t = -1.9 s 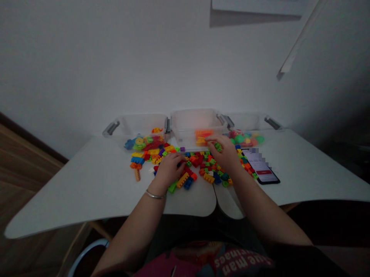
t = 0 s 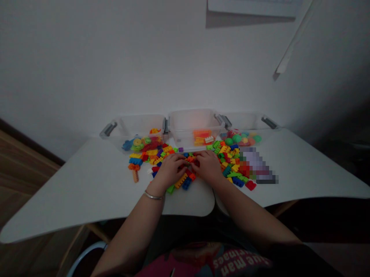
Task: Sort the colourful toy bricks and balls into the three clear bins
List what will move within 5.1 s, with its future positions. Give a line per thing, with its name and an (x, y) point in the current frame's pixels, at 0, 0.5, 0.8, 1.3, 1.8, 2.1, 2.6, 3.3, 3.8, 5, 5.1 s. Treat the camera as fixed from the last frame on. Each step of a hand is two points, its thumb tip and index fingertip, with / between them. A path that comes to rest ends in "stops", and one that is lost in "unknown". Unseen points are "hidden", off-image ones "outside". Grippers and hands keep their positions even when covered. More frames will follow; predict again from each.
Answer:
red toy brick: (195, 162) (205, 147) (217, 120) (203, 137) stops
red toy brick: hidden (199, 162) (199, 162) (199, 162) (199, 162) (199, 162) (199, 162) (199, 158) (193, 162) (193, 157) (201, 144)
left hand: (185, 168)/(188, 165) (185, 168)/(189, 166) (185, 167)/(188, 166) (185, 168)/(188, 166) (185, 167)/(188, 165) (185, 168)/(188, 165) (185, 168)/(189, 165) (186, 168)/(189, 165) (189, 168)/(190, 162) (187, 166)/(187, 151) (185, 164)/(187, 152)
right hand: (192, 163)/(193, 161) (202, 148)/(203, 146) (216, 124)/(215, 118) (207, 127)/(205, 130) (211, 132)/(209, 125) (202, 155)/(199, 149) (201, 163)/(198, 157) (199, 162)/(196, 155) (195, 166)/(193, 157) (199, 157)/(195, 157) (207, 146)/(203, 146)

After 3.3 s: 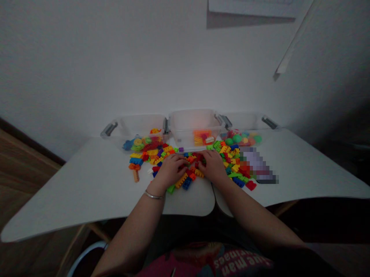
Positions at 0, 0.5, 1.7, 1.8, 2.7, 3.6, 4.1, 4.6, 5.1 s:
red toy brick: (199, 158) (194, 162) (193, 157) (202, 144) (206, 135) hidden hidden hidden hidden
left hand: (186, 168)/(189, 165) (189, 167)/(190, 162) (187, 165)/(188, 151) (186, 164)/(188, 152) (185, 166)/(187, 162) stops
right hand: (200, 161)/(197, 155) (196, 166)/(194, 157) (200, 157)/(196, 157) (208, 146)/(204, 146) (210, 125)/(208, 127) (194, 165)/(192, 158) (195, 161)/(193, 155) (196, 162)/(193, 160) (197, 160)/(196, 158)

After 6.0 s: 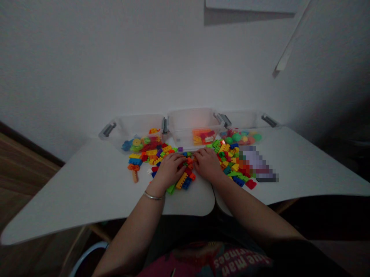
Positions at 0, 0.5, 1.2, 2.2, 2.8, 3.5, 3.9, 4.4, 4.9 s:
orange toy brick: (190, 160) (190, 160) (190, 160) (190, 160) (190, 160) (193, 160) (207, 142) (207, 123) (201, 137)
right hand: (195, 160)/(193, 156) (195, 160)/(191, 157) (209, 127)/(205, 122) (206, 132)/(201, 132) (194, 162)/(187, 157) (194, 163)/(191, 158) (206, 145)/(205, 140) (206, 124)/(203, 123) (204, 127)/(199, 128)

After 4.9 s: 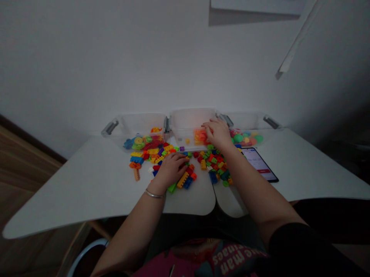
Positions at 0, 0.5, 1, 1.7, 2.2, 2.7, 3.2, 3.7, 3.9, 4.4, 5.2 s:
small yellow-orange toy piece: hidden hidden hidden hidden hidden (214, 168) (199, 154) hidden hidden hidden hidden
left hand: (186, 166)/(189, 160) (186, 166)/(189, 160) (187, 166)/(190, 160) (188, 165)/(190, 160) (188, 161)/(191, 160) (216, 175)/(215, 172) (200, 156)/(203, 154) (145, 127)/(150, 125) (154, 131)/(154, 135) (158, 132)/(155, 125) (211, 184)/(211, 180)
right hand: (206, 127)/(202, 128) (218, 137)/(213, 131) (219, 178)/(216, 172) (219, 176)/(215, 171) (218, 172)/(215, 168) (217, 177)/(215, 173) (214, 181)/(215, 174) (220, 179)/(214, 172) (216, 178)/(214, 170) (215, 176)/(214, 171) (215, 176)/(213, 174)

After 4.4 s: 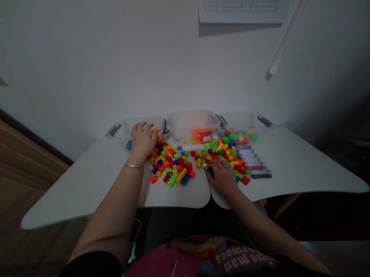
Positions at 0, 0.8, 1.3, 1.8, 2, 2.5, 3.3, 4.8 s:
small light green toy brick: hidden hidden hidden (205, 168) (202, 167) (154, 129) hidden hidden
left hand: (156, 132)/(154, 126) (204, 178)/(205, 174) (204, 173)/(204, 171) (210, 174)/(210, 171) (207, 170)/(206, 166) (156, 131)/(156, 125) (146, 137)/(149, 134) (166, 156)/(159, 151)
right hand: (208, 172)/(208, 167) (209, 172)/(207, 170) (209, 171)/(208, 173) (210, 171)/(211, 176) (210, 171)/(209, 173) (209, 172)/(206, 173) stops

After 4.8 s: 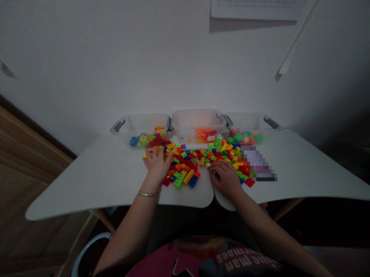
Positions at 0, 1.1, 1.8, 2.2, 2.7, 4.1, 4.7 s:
blue toy brick: (217, 176) (217, 176) (212, 171) (211, 168) (217, 151) (183, 136) (183, 136)
long yellow-orange toy brick: (188, 176) (188, 176) (188, 176) (188, 176) (188, 176) (188, 163) (190, 166)
left hand: (170, 154)/(163, 148) (197, 177)/(197, 164) (208, 173)/(207, 169) (199, 158)/(199, 155) (188, 155)/(190, 152) (184, 148)/(187, 147) (186, 153)/(188, 152)
right hand: (212, 173)/(210, 172) (211, 173)/(209, 172) (210, 173)/(209, 165) (211, 171)/(210, 166) (218, 155)/(218, 149) (187, 163)/(185, 161) (193, 170)/(190, 165)

